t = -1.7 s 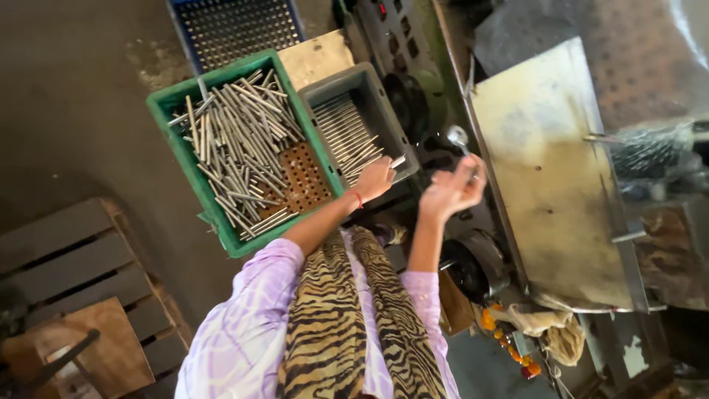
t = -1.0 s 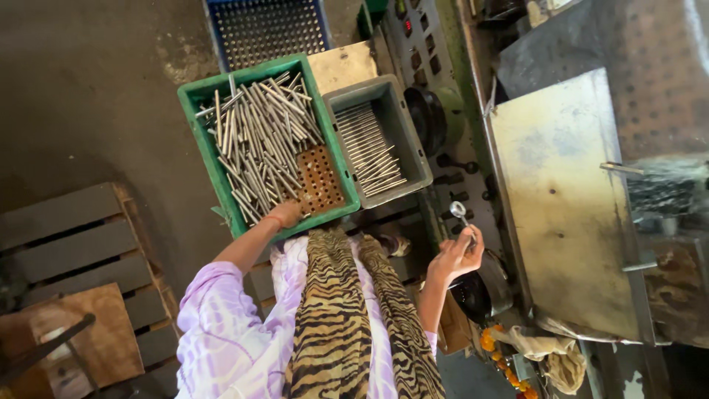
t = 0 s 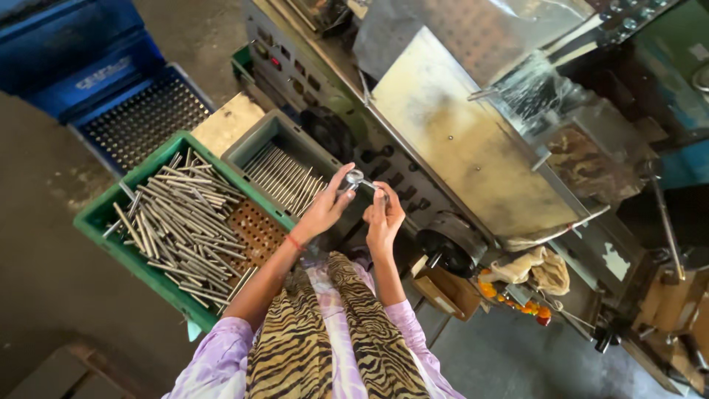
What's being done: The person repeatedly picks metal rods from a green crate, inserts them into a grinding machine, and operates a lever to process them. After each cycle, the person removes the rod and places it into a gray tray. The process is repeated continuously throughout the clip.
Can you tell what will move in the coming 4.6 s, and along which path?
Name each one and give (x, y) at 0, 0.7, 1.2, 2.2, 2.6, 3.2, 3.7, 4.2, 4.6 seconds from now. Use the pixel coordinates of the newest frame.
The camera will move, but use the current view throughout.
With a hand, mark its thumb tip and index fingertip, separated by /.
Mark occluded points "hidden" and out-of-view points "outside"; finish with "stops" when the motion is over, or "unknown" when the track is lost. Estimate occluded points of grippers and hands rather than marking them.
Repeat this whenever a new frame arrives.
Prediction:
steel rod: (341, 192) (342, 195) (348, 204) (367, 208) (346, 227) (293, 200) (445, 147) (531, 102) (523, 94)
metal ring clamp with screw: (354, 178) (355, 184) (361, 192) (378, 192) (368, 199) (286, 178) (459, 116) (539, 71) (526, 66)
long steel machine lever: (668, 227) (668, 227) (668, 227) (668, 227) (668, 227) (668, 227) (668, 227) (658, 232) (650, 229)
small metal tightening key: (385, 202) (384, 205) (389, 211) (412, 219) (396, 222) (430, 248) hidden hidden hidden
left hand: (348, 194)/(349, 170) (365, 191)/(363, 177) (378, 200)/(373, 187) (391, 201)/(388, 192) (375, 204)/(374, 199) (284, 160)/(285, 182) (470, 121)/(464, 117) (559, 74)/(542, 70) (553, 59)/(533, 57)
right hand: (379, 192)/(375, 185) (394, 194)/(380, 205) (387, 211)/(390, 205) (405, 221)/(416, 237) (394, 221)/(395, 240) (422, 236)/(426, 247) (577, 198)/(575, 208) (692, 242)/(689, 257) (683, 251)/(667, 267)

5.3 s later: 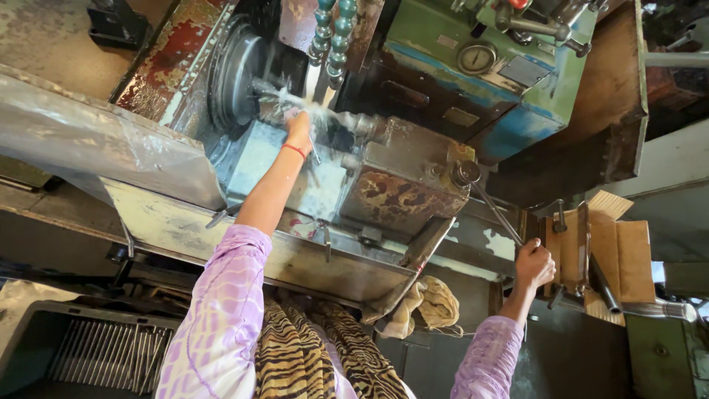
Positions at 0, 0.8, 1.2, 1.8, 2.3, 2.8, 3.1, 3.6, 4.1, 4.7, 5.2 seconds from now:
steel rod: (309, 142) (309, 137) (312, 133) (317, 113) (312, 116) (305, 107) (300, 121) (307, 106) stops
steel rod: hidden hidden (311, 107) (327, 111) (319, 113) (298, 117) (298, 125) (298, 113) (302, 99) (182, 267) (55, 376)
metal ring clamp with screw: (294, 113) (293, 111) (298, 111) (299, 89) (288, 99) (283, 97) (289, 107) (282, 96) hidden hidden hidden
metal ring clamp with screw: hidden hidden (283, 97) (312, 90) (298, 99) (268, 113) (268, 105) (265, 102) (274, 78) (188, 259) (56, 372)
left hand: (310, 102)/(300, 94) (310, 97)/(307, 90) (310, 101)/(299, 89) (329, 93)/(315, 85) (319, 97)/(300, 91) (295, 95)/(285, 96) (302, 98)/(284, 93) (304, 93)/(282, 87) (300, 70)/(290, 75) (210, 256)/(198, 267) (87, 340)/(91, 364)
right hand: (538, 234)/(533, 249) (538, 233)/(533, 249) (535, 236)/(530, 252) (539, 233)/(533, 248) (540, 233)/(533, 248) (528, 236)/(531, 247) (534, 234)/(532, 246) (528, 242)/(524, 255) (491, 323)/(481, 326) (392, 323)/(384, 312) (90, 355)/(97, 366)

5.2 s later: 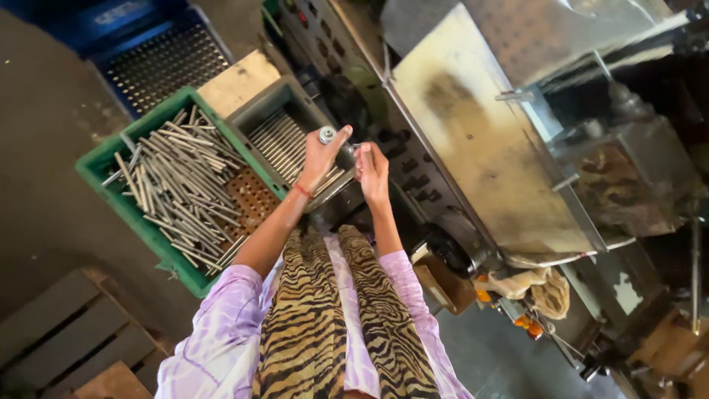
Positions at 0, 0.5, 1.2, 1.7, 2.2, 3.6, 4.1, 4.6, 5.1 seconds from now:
steel rod: (326, 137) (299, 148) (319, 184) (319, 185) (319, 185) hidden hidden hidden hidden
steel rod: hidden hidden hidden hidden (251, 222) (354, 187) (340, 203) (359, 194) (368, 213)
metal ring clamp with screw: (327, 135) (302, 145) (387, 151) (388, 197) (373, 199) (365, 180) (361, 174) (370, 183) (379, 204)
small metal tightening key: (357, 153) (335, 146) (412, 182) (409, 218) (393, 218) (377, 231) (397, 204) (393, 208) (401, 232)
left hand: (348, 129)/(336, 147) (325, 129)/(311, 150) (319, 188)/(319, 184) (233, 256)/(236, 243) (261, 220)/(256, 220) (376, 197)/(372, 184) (376, 184)/(370, 182) (385, 197)/(380, 189) (397, 219)/(392, 206)
right hand: (366, 138)/(355, 150) (345, 139)/(329, 139) (404, 170)/(405, 166) (400, 211)/(401, 207) (386, 211)/(388, 206) (399, 191)/(386, 208) (391, 208)/(391, 205) (392, 206)/(398, 203) (399, 233)/(405, 226)

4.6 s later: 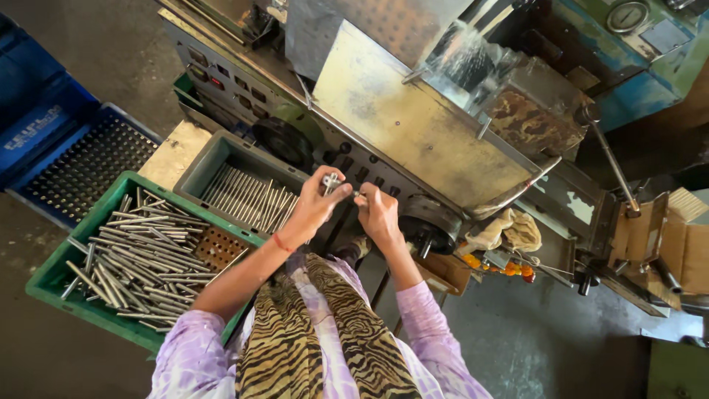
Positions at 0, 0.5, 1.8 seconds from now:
steel rod: (326, 194) (339, 202) (319, 220)
metal ring clamp with screw: (331, 182) (346, 193) (340, 186)
small metal tightening key: (360, 196) (374, 211) (375, 215)
left hand: (349, 188)/(342, 183) (366, 197)/(357, 188) (342, 181)/(342, 184)
right hand: (358, 196)/(362, 190) (373, 211)/(376, 205) (373, 228)/(376, 233)

